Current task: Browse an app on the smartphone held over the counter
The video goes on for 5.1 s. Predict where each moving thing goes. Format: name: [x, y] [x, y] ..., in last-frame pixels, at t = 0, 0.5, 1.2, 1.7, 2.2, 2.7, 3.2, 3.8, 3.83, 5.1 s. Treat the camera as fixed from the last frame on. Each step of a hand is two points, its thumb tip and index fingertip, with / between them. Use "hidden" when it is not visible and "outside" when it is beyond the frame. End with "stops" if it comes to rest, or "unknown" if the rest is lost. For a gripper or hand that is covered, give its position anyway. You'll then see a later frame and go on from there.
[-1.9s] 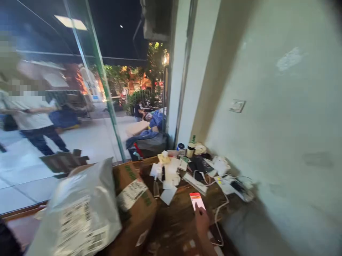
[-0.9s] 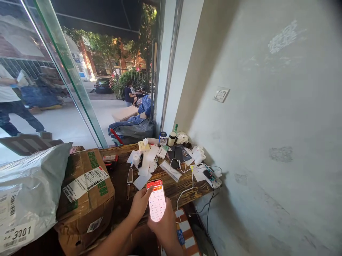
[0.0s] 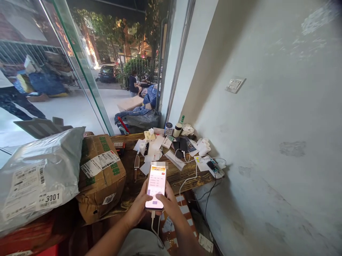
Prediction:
left hand: [153, 197]/[151, 176] [149, 189]/[151, 175] [146, 190]/[149, 175] [150, 188]/[150, 176] [145, 200]/[151, 176] [151, 194]/[150, 176] [148, 186]/[150, 176] [149, 198]/[150, 177] [150, 196]/[151, 177] [149, 191]/[152, 179]

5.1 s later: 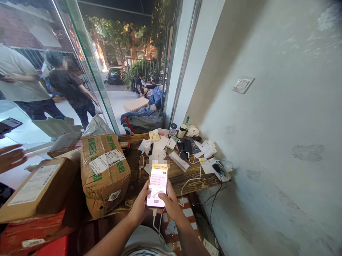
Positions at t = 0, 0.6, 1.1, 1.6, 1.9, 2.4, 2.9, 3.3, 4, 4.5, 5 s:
right hand: [159, 194]/[157, 178] [159, 192]/[158, 177] [159, 190]/[157, 177] [166, 173]/[160, 181] [167, 175]/[164, 185] [162, 175]/[158, 181] [162, 171]/[163, 170] [165, 175]/[163, 172] [167, 171]/[162, 173] [157, 191]/[155, 174] [157, 190]/[155, 174]

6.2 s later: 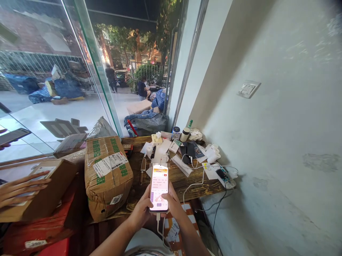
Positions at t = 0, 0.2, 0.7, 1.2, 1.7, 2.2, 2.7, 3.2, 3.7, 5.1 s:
left hand: [154, 205]/[156, 179] [156, 193]/[156, 180] [156, 198]/[155, 181] [154, 191]/[156, 180] [154, 191]/[155, 180] [155, 192]/[159, 182] [153, 192]/[157, 182] [154, 193]/[159, 183] [151, 190]/[154, 180] [151, 189]/[155, 179]
right hand: [162, 195]/[158, 177] [161, 197]/[157, 177] [159, 197]/[158, 179] [158, 193]/[158, 179] [161, 197]/[158, 178] [166, 175]/[162, 182] [170, 178]/[163, 181] [165, 187]/[165, 170] [160, 211]/[159, 183] [162, 198]/[161, 179]

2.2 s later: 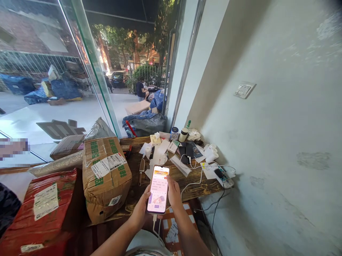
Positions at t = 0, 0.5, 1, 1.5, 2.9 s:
right hand: [165, 175]/[161, 182] [169, 178]/[162, 181] [163, 188]/[163, 170] [159, 211]/[158, 184] [161, 198]/[159, 179]

